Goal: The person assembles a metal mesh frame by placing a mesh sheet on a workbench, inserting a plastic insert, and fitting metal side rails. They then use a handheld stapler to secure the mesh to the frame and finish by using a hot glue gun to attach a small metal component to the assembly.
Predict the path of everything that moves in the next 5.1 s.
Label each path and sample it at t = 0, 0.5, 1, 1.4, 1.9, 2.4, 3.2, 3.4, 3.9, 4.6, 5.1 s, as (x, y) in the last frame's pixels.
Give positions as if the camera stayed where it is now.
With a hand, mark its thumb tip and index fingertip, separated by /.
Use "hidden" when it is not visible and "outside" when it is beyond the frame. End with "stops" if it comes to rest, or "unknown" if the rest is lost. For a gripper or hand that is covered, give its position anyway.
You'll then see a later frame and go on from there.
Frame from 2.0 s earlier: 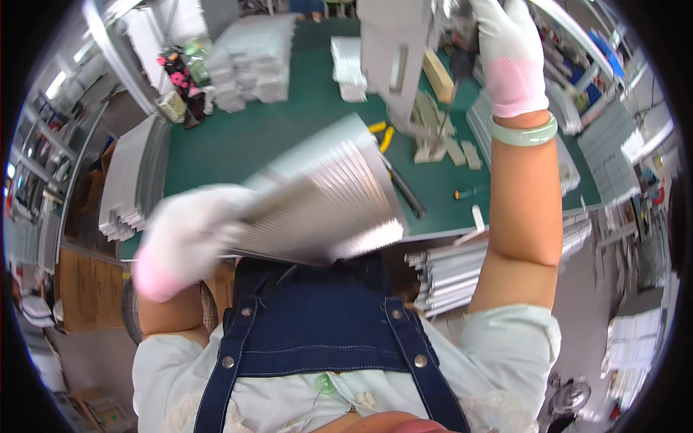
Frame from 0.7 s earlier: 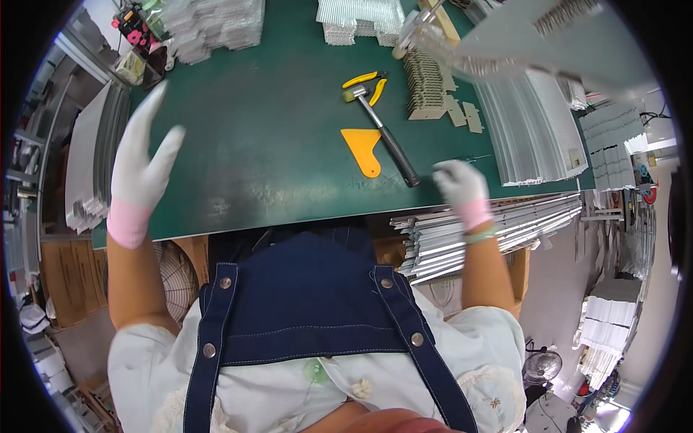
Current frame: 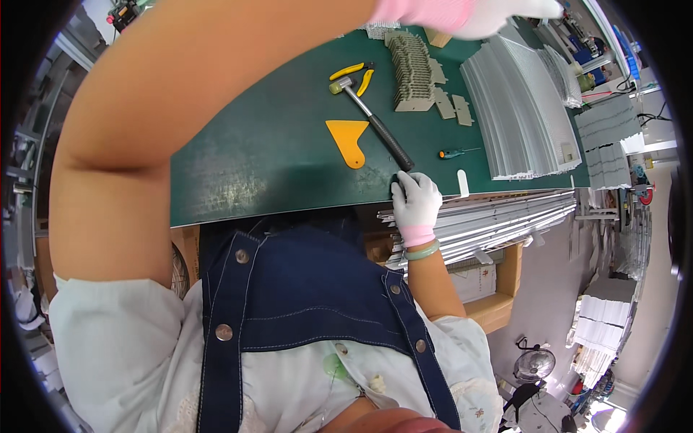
orange electric screwdriver with grey feeder attachment: (509, 63) (483, 80) (427, 55) (435, 63) (439, 70) (405, 17) (435, 87) (432, 71) (435, 73) (418, 20) (438, 77)
left hand: (503, 6)/outside (487, 64)/(538, 30) (379, 167)/(408, 111) (387, 170)/(410, 117) (386, 175)/(408, 126) (372, 102)/(382, 68) (382, 167)/(403, 122) (385, 164)/(402, 112) (386, 161)/(404, 111) (391, 118)/(398, 65) (397, 163)/(410, 114)
right hand: (402, 185)/(406, 174) (392, 176)/(393, 172) (437, 147)/(440, 141) (425, 153)/(431, 139) (405, 169)/(408, 150) (427, 126)/(423, 105) (401, 152)/(396, 142) (405, 149)/(405, 136) (404, 152)/(403, 138) (414, 108)/(410, 88) (413, 140)/(407, 129)

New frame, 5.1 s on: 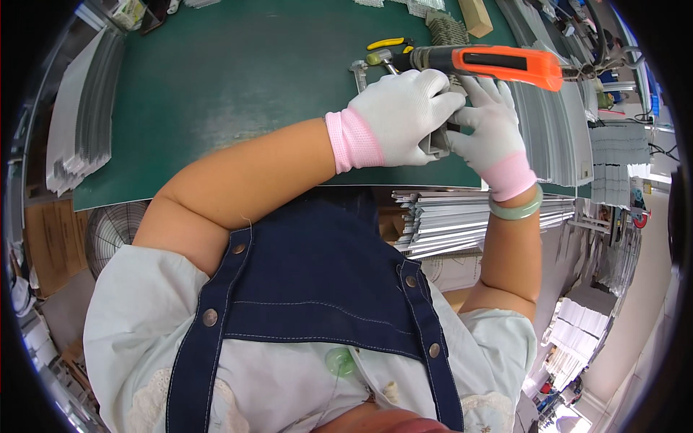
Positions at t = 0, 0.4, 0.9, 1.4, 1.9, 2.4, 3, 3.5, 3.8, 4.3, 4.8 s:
orange electric screwdriver with grey feeder attachment: (471, 61) (469, 53) (467, 52) (467, 46) (467, 47) (467, 46) (466, 47) (465, 47) (458, 6) (460, 25) (458, 31)
left hand: (435, 150)/(457, 102) (438, 146)/(459, 96) (439, 143)/(458, 93) (434, 140)/(458, 91) (436, 141)/(459, 89) (437, 141)/(458, 88) (438, 141)/(458, 89) (436, 139)/(454, 90) (438, 100)/(449, 50) (431, 124)/(450, 69) (432, 129)/(451, 73)
right hand: (453, 127)/(448, 115) (453, 129)/(457, 118) (448, 137)/(452, 119) (445, 150)/(457, 126) (457, 139)/(454, 119) (460, 126)/(462, 117) (455, 132)/(459, 123) (453, 135)/(452, 122) (479, 132)/(479, 106) (447, 99)/(444, 84) (451, 117)/(450, 101)

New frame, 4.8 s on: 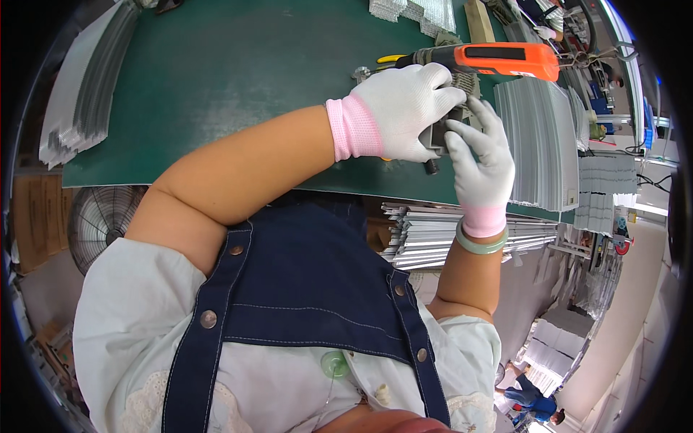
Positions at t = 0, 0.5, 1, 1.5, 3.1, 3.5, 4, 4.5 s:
left hand: (434, 148)/(459, 98) (431, 147)/(457, 100) (431, 138)/(454, 95) (428, 138)/(452, 90) (422, 140)/(453, 94) (426, 140)/(452, 94) stops
right hand: (453, 139)/(455, 124) (456, 141)/(456, 128) (453, 158)/(464, 120) (444, 119)/(444, 103) (442, 138)/(448, 124) (452, 156)/(451, 138) (451, 148)/(448, 129) (449, 131)/(449, 123)

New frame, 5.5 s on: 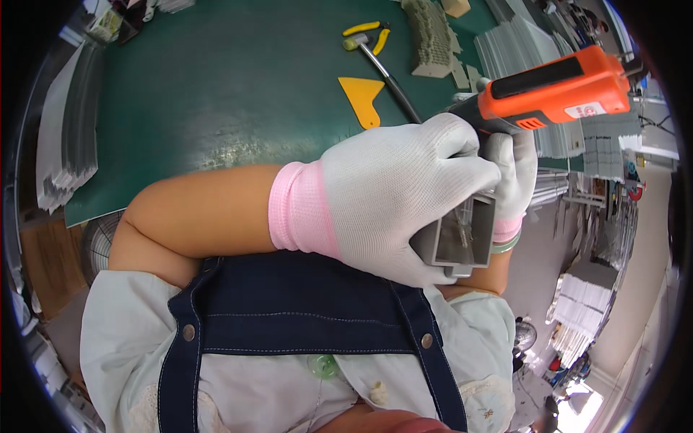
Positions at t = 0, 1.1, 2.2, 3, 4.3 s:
orange electric screwdriver with grey feeder attachment: (509, 105) (444, 135) (434, 147) (440, 135) (479, 132)
left hand: (443, 260)/(476, 184) (397, 231)/(427, 180) (390, 240)/(419, 190) (402, 236)/(427, 183) (428, 253)/(461, 183)
right hand: (491, 126)/(482, 97) (423, 156)/(422, 145) (417, 166)/(419, 156) (425, 158)/(421, 154) (469, 147)/(455, 132)

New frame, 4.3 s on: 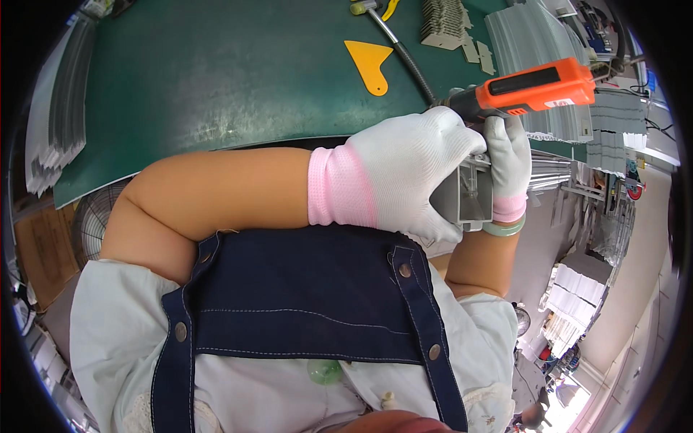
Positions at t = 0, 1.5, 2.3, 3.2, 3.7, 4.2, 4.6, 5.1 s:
orange electric screwdriver with grey feeder attachment: (500, 97) outside outside outside outside outside outside outside
left hand: (443, 225)/(481, 148) (388, 55)/outside (372, 71)/(385, 7) (369, 65)/outside (372, 84)/(406, 28) (376, 71)/(398, 14) (382, 73)/(399, 16) (390, 50)/outside
right hand: (489, 112)/(472, 98) (416, 39)/(398, 24) (399, 52)/(393, 38) (395, 63)/(399, 39) (384, 68)/(390, 68) (405, 70)/(402, 52) (409, 104)/(407, 53) (416, 48)/(406, 24)

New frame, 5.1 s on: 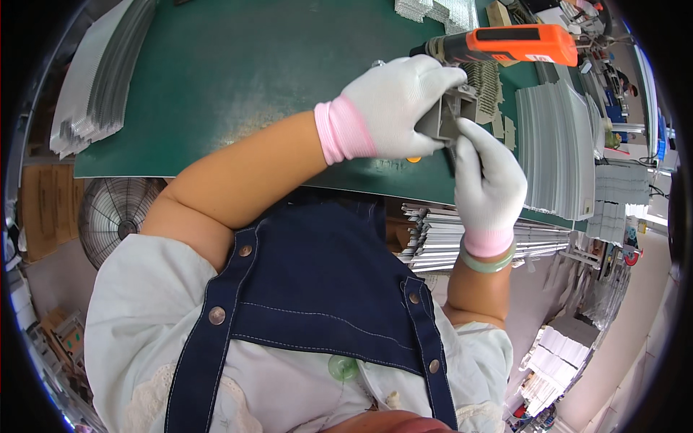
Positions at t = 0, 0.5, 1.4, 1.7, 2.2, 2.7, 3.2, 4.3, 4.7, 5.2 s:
orange electric screwdriver with grey feeder attachment: (485, 44) (491, 83) (487, 74) (488, 75) (468, 19) (498, 101) (493, 84) stops
left hand: (437, 136)/(463, 77) (430, 161)/(466, 114) (436, 157)/(460, 107) (435, 156)/(461, 106) (444, 109)/(457, 48) (439, 171)/(470, 131) (442, 168)/(466, 115) stops
right hand: (460, 142)/(457, 119) (443, 153)/(440, 142) (461, 162)/(461, 148) (458, 163)/(459, 146) (481, 172)/(494, 139) (449, 167)/(452, 162) (463, 165)/(464, 150) (466, 183)/(472, 149) (467, 168)/(465, 150) (468, 168)/(466, 154)

